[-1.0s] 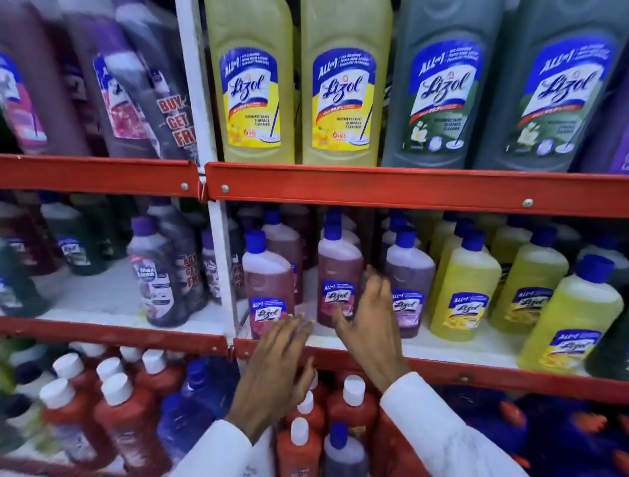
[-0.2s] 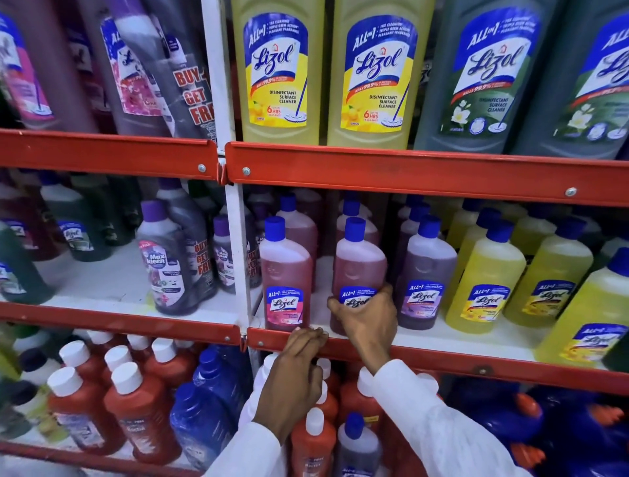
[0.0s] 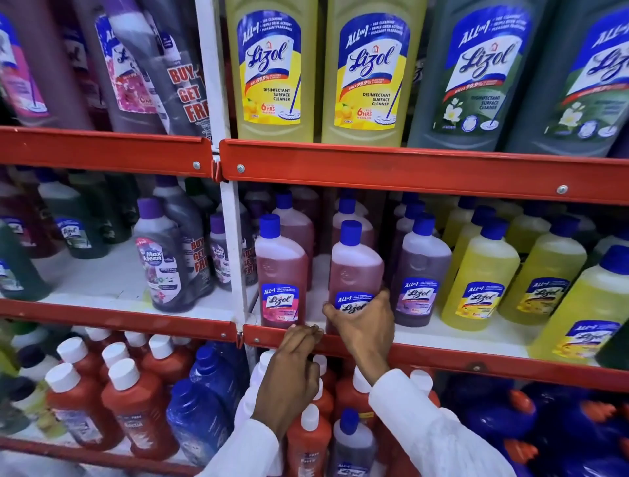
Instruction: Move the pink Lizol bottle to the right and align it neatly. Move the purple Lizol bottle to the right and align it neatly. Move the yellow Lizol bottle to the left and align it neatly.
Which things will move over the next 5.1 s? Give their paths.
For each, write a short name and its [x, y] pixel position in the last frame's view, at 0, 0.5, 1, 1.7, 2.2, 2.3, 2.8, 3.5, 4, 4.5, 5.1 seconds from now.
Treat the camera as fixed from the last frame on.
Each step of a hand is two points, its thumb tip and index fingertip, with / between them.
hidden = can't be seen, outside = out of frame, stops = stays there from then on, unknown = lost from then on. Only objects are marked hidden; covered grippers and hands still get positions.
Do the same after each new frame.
purple Lizol bottle: [421, 271] [421, 271] [421, 269] [430, 289] stops
yellow Lizol bottle: [482, 275] [482, 275] [482, 275] [482, 275] [482, 274] [483, 276] [503, 297] stops
left hand: [309, 366]/[324, 335] [314, 368]/[327, 337] [320, 368]/[328, 336] [323, 366]/[328, 340] [324, 366]/[330, 338] [322, 367]/[330, 337] [325, 362]/[327, 338] [334, 335]/[328, 311] [334, 323]/[332, 309] [332, 328]/[330, 311] [411, 343]/[402, 320]
right hand: [322, 305]/[370, 293] [390, 301]/[430, 284] [386, 292]/[437, 284] [405, 312]/[463, 296] [442, 292]/[503, 286] [446, 295]/[504, 290] [461, 319]/[520, 312] [393, 332]/[392, 304] [370, 341]/[367, 310] [370, 341]/[368, 308] [431, 354]/[441, 316]

